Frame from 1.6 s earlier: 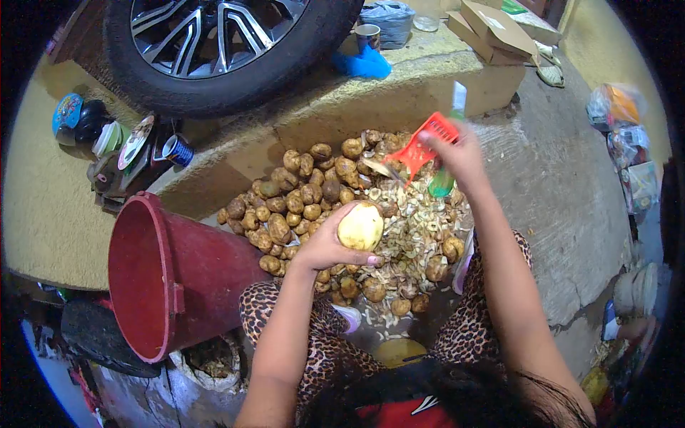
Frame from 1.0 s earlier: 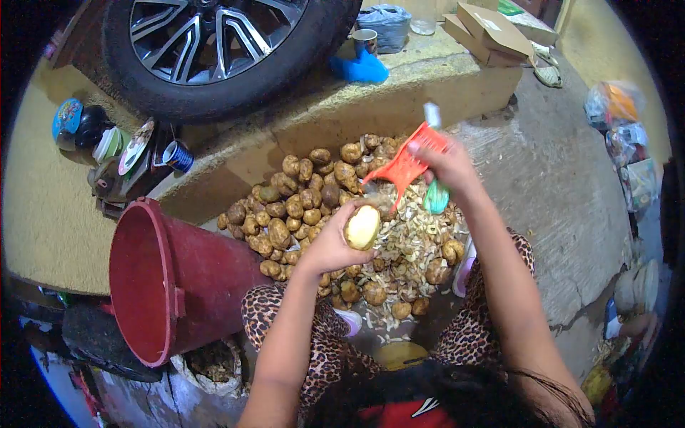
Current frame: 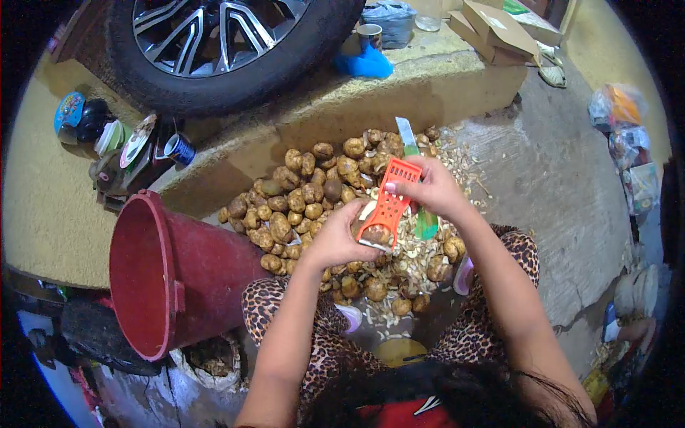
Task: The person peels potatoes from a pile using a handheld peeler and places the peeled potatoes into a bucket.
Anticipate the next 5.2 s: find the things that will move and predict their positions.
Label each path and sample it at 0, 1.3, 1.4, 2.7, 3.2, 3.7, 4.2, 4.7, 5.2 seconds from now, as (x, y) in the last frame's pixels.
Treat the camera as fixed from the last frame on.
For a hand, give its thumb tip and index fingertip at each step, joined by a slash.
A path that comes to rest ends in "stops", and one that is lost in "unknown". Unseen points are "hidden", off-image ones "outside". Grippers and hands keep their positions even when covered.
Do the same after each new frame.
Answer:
orange peeler: (391, 201) (399, 172) (425, 151) (399, 192) (392, 193) (421, 160) (414, 169) (395, 196) (396, 195)
green utility knife: (418, 184) (430, 168) (452, 157) (427, 180) (423, 181) (446, 172) (440, 184) (424, 184) (418, 192)
left hand: (379, 251)/(377, 206) (371, 254)/(366, 207) (368, 256)/(364, 209) (381, 267)/(385, 210) (378, 253)/(384, 204) (380, 251)/(385, 201) (384, 253)/(388, 200) (388, 256)/(389, 208) (386, 250)/(388, 205)
right hand: (387, 186)/(394, 181) (402, 157)/(409, 157) (418, 142)/(424, 144) (404, 169)/(411, 167) (393, 176)/(399, 174) (429, 139)/(427, 141) (419, 151)/(415, 150) (395, 181)/(397, 175) (396, 170)/(395, 170)

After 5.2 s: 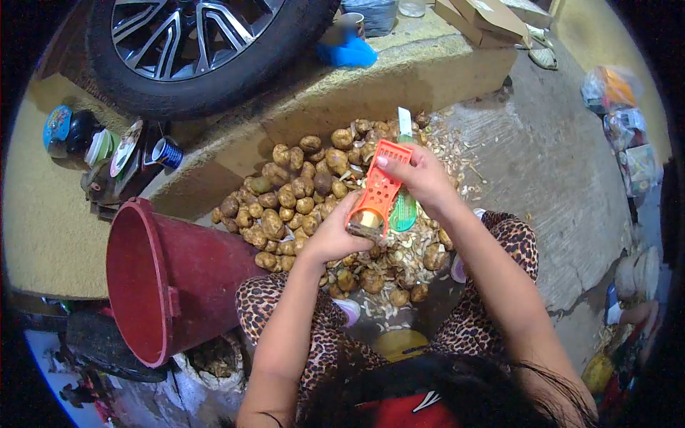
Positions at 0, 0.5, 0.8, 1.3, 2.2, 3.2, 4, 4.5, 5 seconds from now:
partly peeled potato: (366, 223) (357, 205) (355, 202) (366, 219) (371, 220) (364, 212) (348, 203) (365, 217) (363, 217)
orange peeler: (381, 186) (400, 152) (408, 144) (409, 140) (399, 155) (403, 152) (413, 143) (373, 181) (399, 142)
green utility knife: (405, 182) (420, 168) (422, 164) (431, 147) (427, 150) (426, 157) (431, 158) (397, 173) (420, 154)
left hand: (375, 243)/(375, 196) (370, 223)/(364, 182) (374, 222)/(364, 184) (375, 246)/(377, 199) (372, 241)/(376, 203) (376, 241)/(363, 190) (337, 189)/(347, 179) (380, 237)/(377, 198) (379, 245)/(374, 201)
right hand: (380, 160)/(379, 160) (411, 125)/(403, 130) (424, 122)/(413, 121) (417, 116)/(413, 122) (407, 129)/(414, 136) (410, 123)/(407, 130) (421, 117)/(415, 122) (369, 162)/(371, 153) (405, 126)/(408, 123)

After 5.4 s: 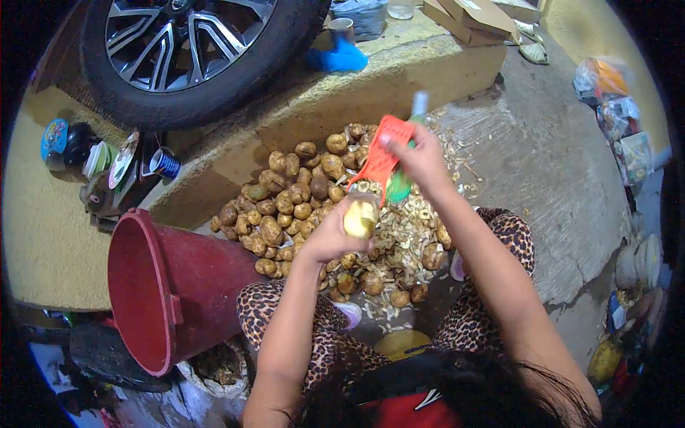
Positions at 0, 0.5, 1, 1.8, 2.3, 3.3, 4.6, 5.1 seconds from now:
partly peeled potato: (360, 218) (355, 225) (349, 211) (343, 218) (342, 215) (343, 215) (344, 204) (352, 214)
orange peeler: (382, 157) (398, 146) (392, 151) (395, 138) (376, 162) (373, 168) stops
green utility knife: (407, 158) (416, 156) (413, 161) (412, 150) (397, 169) (400, 159) (398, 170) (399, 168)
left hand: (370, 250)/(373, 204) (361, 252)/(365, 204) (359, 230)/(367, 197) (329, 198)/(351, 199) (329, 195)/(353, 198) (326, 191)/(343, 194) (356, 209)/(357, 195) (367, 240)/(360, 201)
right hand: (386, 137)/(393, 132) (402, 127)/(404, 125) (399, 129)/(403, 129) (399, 122)/(403, 121) (381, 138)/(382, 139) (373, 152)/(384, 152) (381, 140)/(383, 139) (376, 143)/(380, 140)

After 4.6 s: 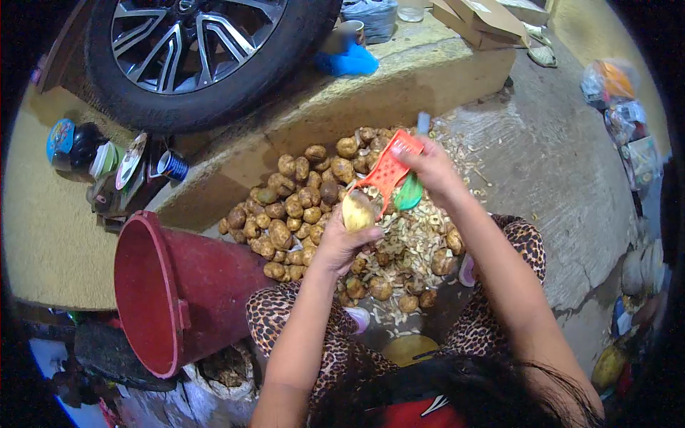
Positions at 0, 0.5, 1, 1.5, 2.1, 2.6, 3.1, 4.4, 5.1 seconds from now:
partly peeled potato: (359, 213) (366, 222) (366, 228) (364, 214) (370, 218) (366, 219) (356, 214) (373, 334) (357, 309)
orange peeler: (387, 171) (387, 177) (412, 150) (402, 159) (403, 154) (391, 172) (412, 144) (444, 174) (427, 184)
green utility knife: (412, 178) (414, 176) (440, 147) (431, 160) (433, 153) (421, 162) (438, 155) (463, 188) (445, 188)
left hand: (371, 218)/(371, 202) (380, 248)/(373, 208) (378, 263)/(386, 216) (386, 232)/(373, 200) (376, 249)/(385, 212) (366, 253)/(380, 211) (336, 204)/(352, 195) (381, 303)/(379, 297) (392, 330)/(390, 327)
right hand: (396, 148)/(397, 146) (391, 151)/(395, 148) (416, 135)/(426, 133) (407, 139)/(412, 144) (410, 133)/(414, 137) (394, 147)/(398, 149) (425, 119)/(423, 125) (458, 152)/(456, 156) (437, 159)/(437, 164)

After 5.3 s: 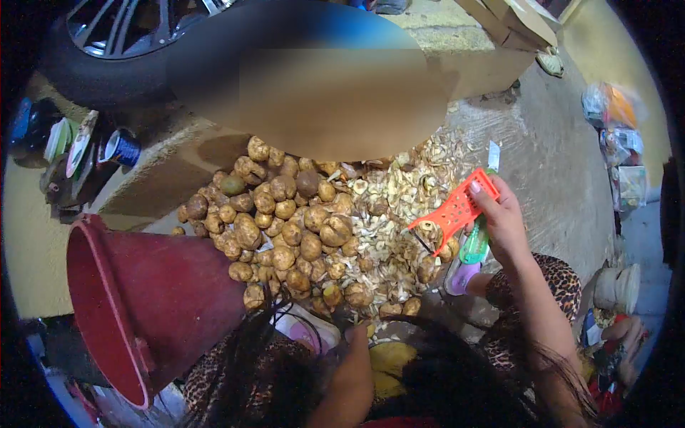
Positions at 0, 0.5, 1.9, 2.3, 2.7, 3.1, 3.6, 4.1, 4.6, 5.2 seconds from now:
partly peeled potato: (345, 342) (321, 327) hidden hidden hidden hidden hidden hidden hidden (396, 265)
orange peeler: (454, 212) (460, 246) outside outside outside outside outside outside (456, 411) (461, 154)
green utility knife: (479, 223) (485, 268) outside outside outside outside outside outside (490, 414) (484, 179)
left hand: (373, 328)/(370, 324) (281, 301)/(313, 239) unknown
right hand: (476, 183)/(469, 187) (490, 211)/(477, 213) outside outside outside outside outside outside (533, 391)/(492, 379) (482, 139)/(466, 130)

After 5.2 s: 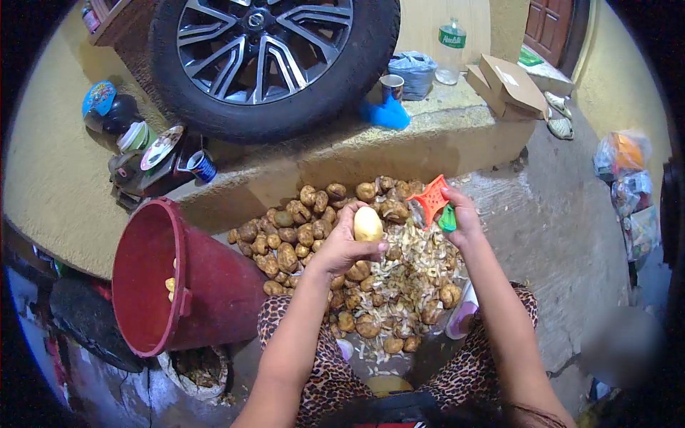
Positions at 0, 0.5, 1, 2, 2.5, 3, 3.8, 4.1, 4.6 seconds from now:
partly peeled potato: (367, 226) (370, 217) (362, 218) (371, 242) (360, 229) (370, 232) (376, 244) (375, 232) (371, 233)
orange peeler: (431, 199) (404, 206) (415, 200) (445, 175) (433, 191) (428, 189) (426, 190) (426, 194) (427, 187)
green utility knife: (447, 215) (427, 223) (433, 221) (466, 185) (451, 206) (446, 206) (450, 194) (448, 204) (445, 205)
left hand: (384, 246)/(368, 206) (383, 234)/(366, 200) (357, 211)/(366, 194) (367, 211)/(377, 223) (372, 247)/(362, 209) (372, 240)/(380, 220) (379, 268)/(386, 230) (385, 251)/(383, 220) (378, 245)/(374, 219)
right hand: (443, 188)/(436, 185) (415, 198)/(414, 192) (427, 187)/(422, 183) (452, 166)/(456, 165) (444, 173)/(443, 175) (439, 174)/(436, 176) (434, 173)/(438, 173) (436, 176)/(439, 178) (437, 171)/(437, 173)

